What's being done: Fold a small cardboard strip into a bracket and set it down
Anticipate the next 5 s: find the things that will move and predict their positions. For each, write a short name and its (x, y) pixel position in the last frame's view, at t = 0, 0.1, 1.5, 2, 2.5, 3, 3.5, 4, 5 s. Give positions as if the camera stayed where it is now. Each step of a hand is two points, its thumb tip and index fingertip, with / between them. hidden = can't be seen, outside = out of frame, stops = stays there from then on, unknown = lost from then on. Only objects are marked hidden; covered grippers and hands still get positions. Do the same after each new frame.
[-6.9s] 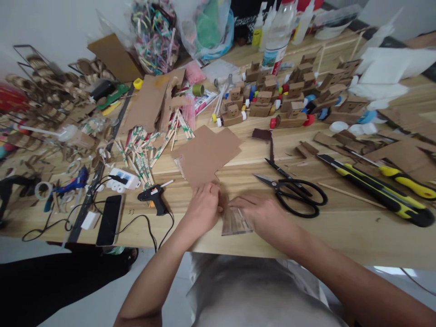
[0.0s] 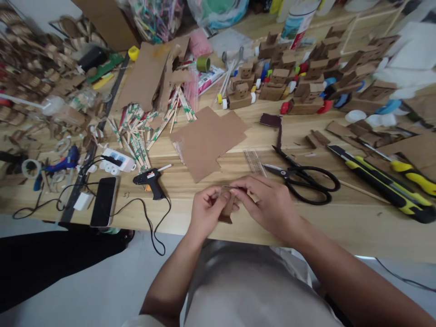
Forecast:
small cardboard strip: (227, 205) (229, 204) (244, 201) (244, 203) (243, 202) (246, 199) (246, 203) (244, 209) (229, 219)
left hand: (237, 190)/(232, 198) (238, 190)/(231, 197) (232, 185)/(230, 186) (232, 184)/(226, 189) (230, 186)/(224, 190) (237, 197)/(230, 186) (243, 195)/(237, 190) (244, 196)/(232, 196) (228, 196)/(226, 202)
right hand: (234, 185)/(224, 193) (236, 186)/(226, 194) (234, 187)/(233, 188) (233, 185)/(234, 189) (232, 186)/(231, 190) (242, 188)/(234, 191) (242, 190)/(231, 185) (237, 196)/(236, 205) (240, 200)/(239, 218)

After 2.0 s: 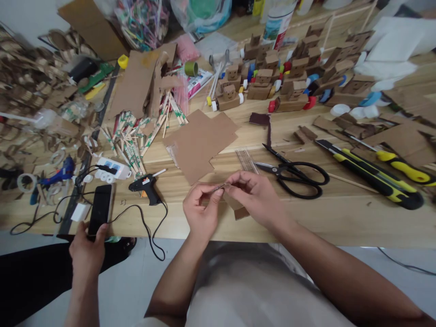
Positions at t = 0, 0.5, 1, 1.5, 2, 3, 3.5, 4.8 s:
small cardboard strip: (236, 203) (235, 201) (237, 199) (237, 202) (235, 209) (220, 220) hidden (216, 221)
left hand: (223, 185)/(219, 190) (220, 187)/(217, 192) (228, 197)/(222, 187) (232, 196)/(229, 190) (233, 196)/(224, 197) (217, 198)/(219, 203) unknown
right hand: (224, 186)/(226, 190) (223, 187)/(223, 191) (232, 188)/(225, 192) (233, 190)/(222, 186) (227, 196)/(228, 205) (230, 200)/(230, 218) (271, 167)/(273, 168) (221, 199)/(232, 213)

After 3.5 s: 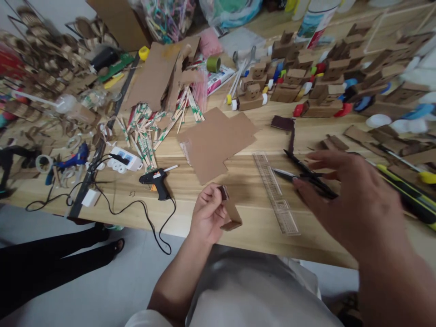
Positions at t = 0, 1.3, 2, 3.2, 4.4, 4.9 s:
small cardboard strip: hidden (230, 226) (228, 231) (233, 202) (245, 210) (250, 216)
right hand: (298, 176)/(300, 177) (237, 204)/(247, 220) (231, 228)/(217, 218) (242, 208)/(236, 199) (257, 212)/(245, 206) (263, 218)/(253, 213)

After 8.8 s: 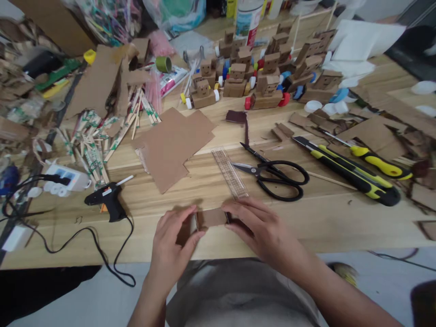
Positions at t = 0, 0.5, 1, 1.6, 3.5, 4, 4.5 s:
clear plastic ruler: (230, 174) (230, 174) (230, 174) (230, 174) (242, 190) stops
right hand: (228, 217)/(219, 213) (227, 220)/(216, 211) (227, 219)/(216, 210) (228, 219)/(215, 210) (255, 208)/(245, 196) (255, 207)/(246, 198) (259, 209)/(248, 200)

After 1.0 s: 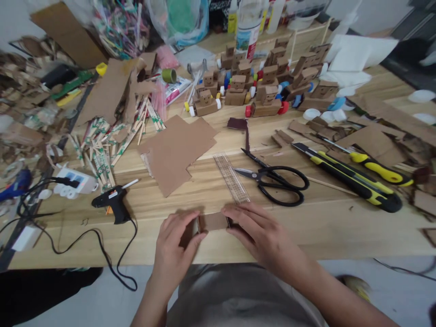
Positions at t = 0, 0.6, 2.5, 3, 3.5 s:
clear plastic ruler: (232, 180) (232, 180) (244, 194) stops
right hand: (228, 223)/(217, 214) (229, 223)/(216, 214) (255, 212)/(246, 200) (256, 211)/(247, 202) (260, 213)/(249, 204)

